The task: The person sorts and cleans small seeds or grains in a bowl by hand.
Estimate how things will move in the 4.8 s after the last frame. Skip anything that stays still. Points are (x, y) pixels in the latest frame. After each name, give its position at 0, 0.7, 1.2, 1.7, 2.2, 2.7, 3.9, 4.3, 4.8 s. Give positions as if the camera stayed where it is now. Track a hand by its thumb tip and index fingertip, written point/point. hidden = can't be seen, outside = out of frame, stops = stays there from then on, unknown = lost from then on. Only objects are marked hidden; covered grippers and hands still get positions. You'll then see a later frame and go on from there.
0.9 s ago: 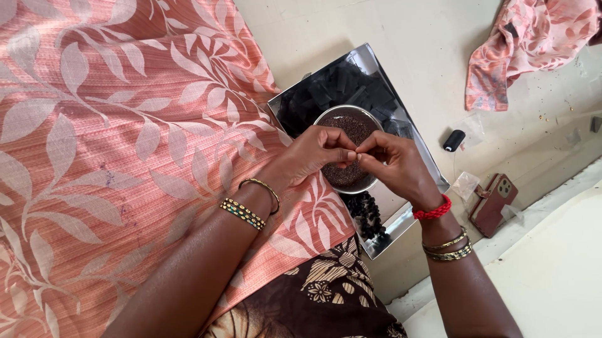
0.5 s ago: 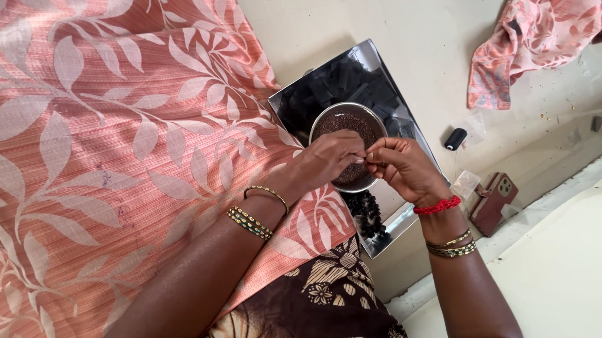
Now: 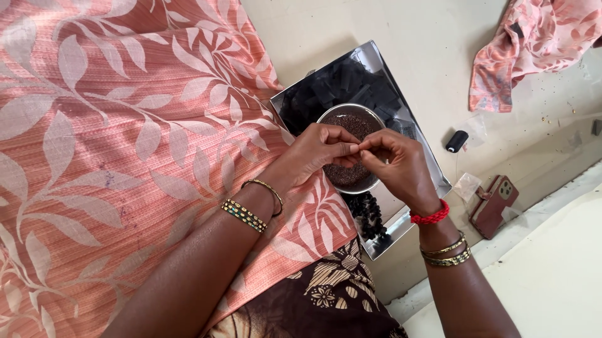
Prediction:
left hand: (356, 146)/(361, 147) (360, 155)/(366, 149) (356, 146)/(360, 149) (358, 156)/(359, 149) (358, 146)/(359, 147) (362, 157)/(360, 152) (361, 161)/(361, 156) (344, 146)/(345, 135) (342, 146)/(343, 145)
right hand: (364, 152)/(361, 148) (375, 148)/(370, 147) (364, 153)/(361, 148) (373, 150)/(370, 147) (365, 149)/(369, 137) (374, 149)/(375, 138) (370, 154)/(373, 147) (414, 162)/(415, 158) (392, 115)/(392, 109)

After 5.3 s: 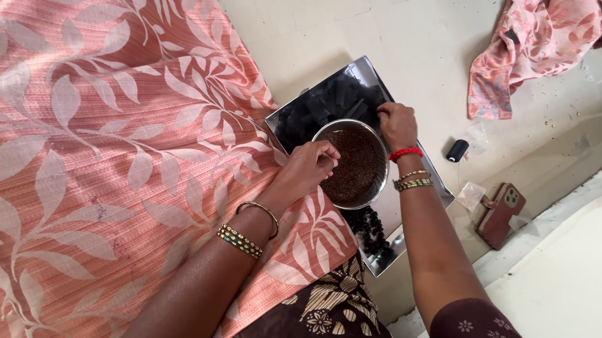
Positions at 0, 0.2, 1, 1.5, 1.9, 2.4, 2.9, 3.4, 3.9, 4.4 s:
sheer black ribbon strip: (381, 113) (385, 112) (329, 150) (329, 157) (335, 157) (341, 160) stops
left hand: (333, 160)/(337, 160) (334, 156)/(337, 157) (321, 146)/(326, 144) (323, 151)/(331, 147) (332, 153)/(336, 150) (338, 156)/(346, 155) (337, 157)/(347, 156) (342, 158)/(343, 153) (342, 159)/(342, 158) (339, 162)/(340, 157)
right hand: (380, 112)/(379, 107) (385, 115)/(383, 111) (347, 174)/(347, 159) (348, 176)/(345, 167) (375, 160)/(368, 158) (359, 160)/(348, 156) (365, 162)/(362, 156) (359, 159)/(356, 154) (358, 161)/(354, 155) (351, 160)/(349, 155)

